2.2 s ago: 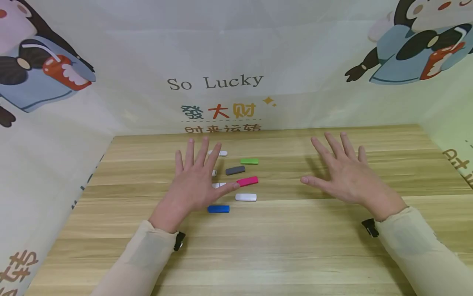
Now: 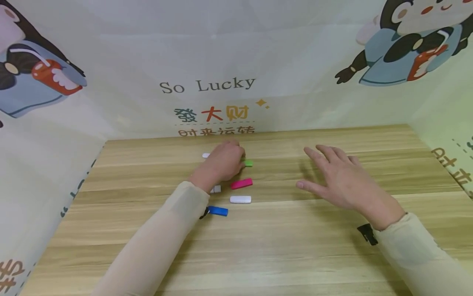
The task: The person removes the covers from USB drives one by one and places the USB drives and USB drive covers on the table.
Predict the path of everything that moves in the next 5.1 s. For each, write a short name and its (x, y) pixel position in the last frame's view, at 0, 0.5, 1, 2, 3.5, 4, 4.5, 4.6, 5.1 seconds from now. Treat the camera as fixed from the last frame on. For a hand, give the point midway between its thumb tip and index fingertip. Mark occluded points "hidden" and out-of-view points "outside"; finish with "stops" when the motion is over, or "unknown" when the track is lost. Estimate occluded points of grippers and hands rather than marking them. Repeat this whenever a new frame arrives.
green USB drive: (245, 164) (245, 164) (246, 165) (249, 166) (258, 172) stops
green USB cap: (251, 164) (250, 165) (252, 165) (256, 166) (268, 171) stops

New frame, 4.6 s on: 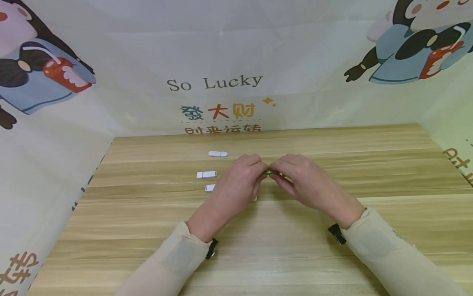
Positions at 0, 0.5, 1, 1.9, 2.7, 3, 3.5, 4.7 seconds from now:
green USB drive: (267, 172) (267, 172) (267, 172) (266, 165) (274, 148) (277, 147) (281, 152) (283, 150)
green USB cap: (273, 172) (273, 172) (275, 172) (290, 167) (306, 165) (309, 166) (311, 168) (306, 162)
left hand: (260, 172) (260, 171) (260, 171) (259, 165) (263, 148) (264, 146) (268, 150) (270, 142)
right hand: (261, 172) (261, 173) (262, 173) (278, 168) (295, 165) (299, 167) (299, 168) (296, 163)

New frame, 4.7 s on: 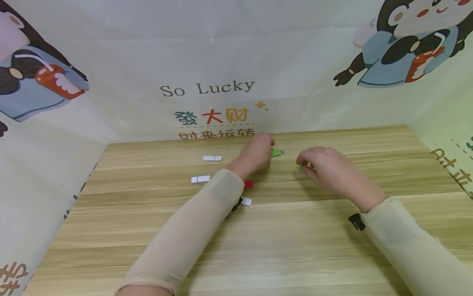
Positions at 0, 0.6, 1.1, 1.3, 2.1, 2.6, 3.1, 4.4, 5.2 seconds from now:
green USB cap: (299, 164) (291, 159) (286, 158) stops
left hand: (264, 146) (256, 149) (244, 157) (240, 160) (222, 170) (223, 171) (228, 171) (235, 185) (235, 185)
right hand: (290, 166) (283, 158) (277, 157) (275, 157) (275, 156) (276, 156) (279, 159) (281, 176) (277, 178)

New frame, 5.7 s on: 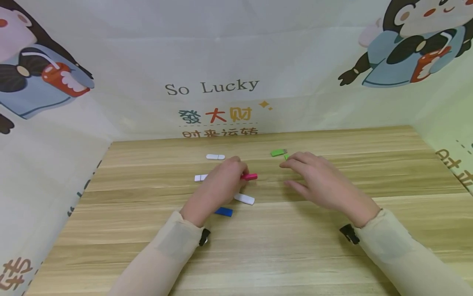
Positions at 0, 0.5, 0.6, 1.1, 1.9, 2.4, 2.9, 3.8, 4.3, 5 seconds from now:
pink USB drive: (247, 177) (256, 175) (258, 175) (263, 175) (267, 177) (268, 178) (267, 178) (265, 178) (263, 176) (269, 166)
pink USB cap: (254, 176) (264, 174) (267, 174) (272, 175) (274, 178) (274, 178) (275, 179) (278, 176) (282, 175) (303, 171)
left hand: (240, 178) (249, 174) (251, 174) (255, 174) (259, 175) (261, 176) (261, 176) (259, 177) (256, 174) (260, 165)
right hand: (274, 172) (265, 170) (263, 171) (260, 175) (260, 178) (260, 179) (260, 179) (263, 178) (270, 175) (290, 172)

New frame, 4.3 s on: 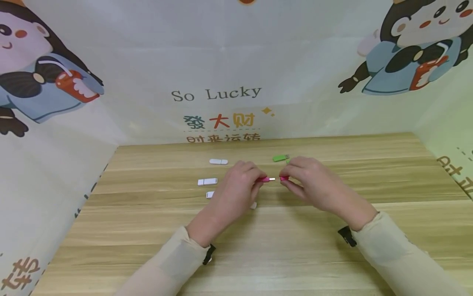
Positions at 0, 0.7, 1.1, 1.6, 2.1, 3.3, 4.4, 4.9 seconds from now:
pink USB drive: (265, 179) (270, 170) (281, 168) (287, 168) stops
pink USB cap: (284, 178) (305, 175) (309, 176) (311, 178) (312, 178) (306, 174) (297, 175) (298, 175)
left hand: (258, 178) (263, 169) (271, 166) (274, 165) (276, 166) (272, 162) (246, 172) (232, 178)
right hand: (272, 179) (292, 176) (298, 177) (299, 179) (300, 180) (295, 175) (288, 175) (287, 173)

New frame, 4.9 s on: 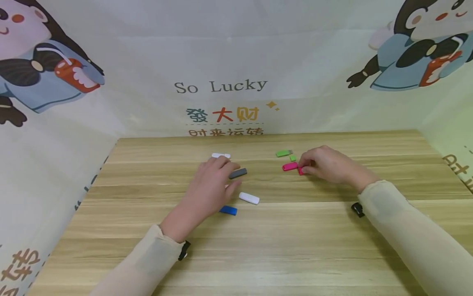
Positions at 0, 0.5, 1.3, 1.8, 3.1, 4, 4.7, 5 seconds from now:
left hand: (235, 173) (231, 177) (224, 174) (220, 167) (218, 150) (217, 155) stops

